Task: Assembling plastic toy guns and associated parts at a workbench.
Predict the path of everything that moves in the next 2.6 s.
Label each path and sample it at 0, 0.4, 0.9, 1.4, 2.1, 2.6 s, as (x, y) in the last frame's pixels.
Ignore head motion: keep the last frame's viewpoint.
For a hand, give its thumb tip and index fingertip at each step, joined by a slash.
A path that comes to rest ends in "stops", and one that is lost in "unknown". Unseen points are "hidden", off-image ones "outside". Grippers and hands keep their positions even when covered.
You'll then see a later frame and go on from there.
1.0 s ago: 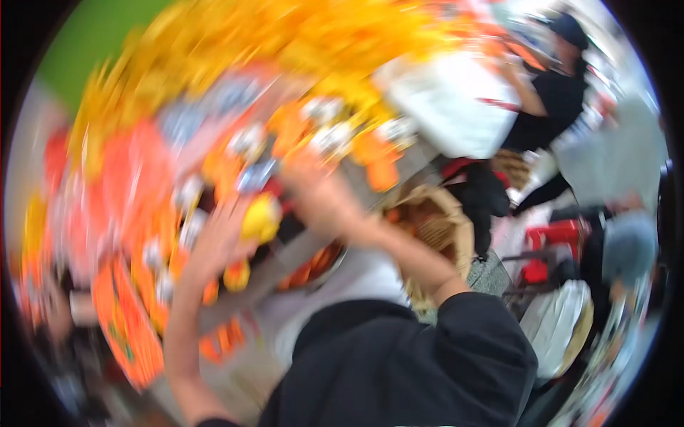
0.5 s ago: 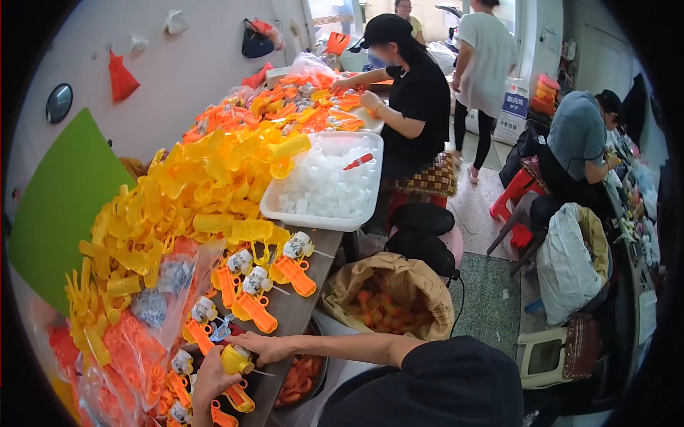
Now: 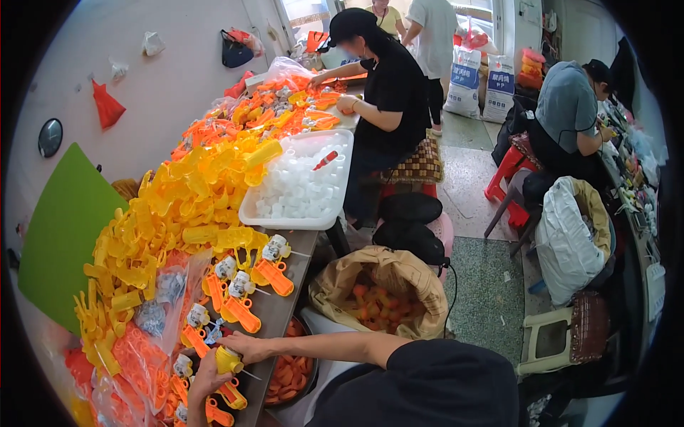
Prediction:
right hand: (240, 366)/(217, 344) (240, 360)/(219, 343) (250, 359)/(222, 339) stops

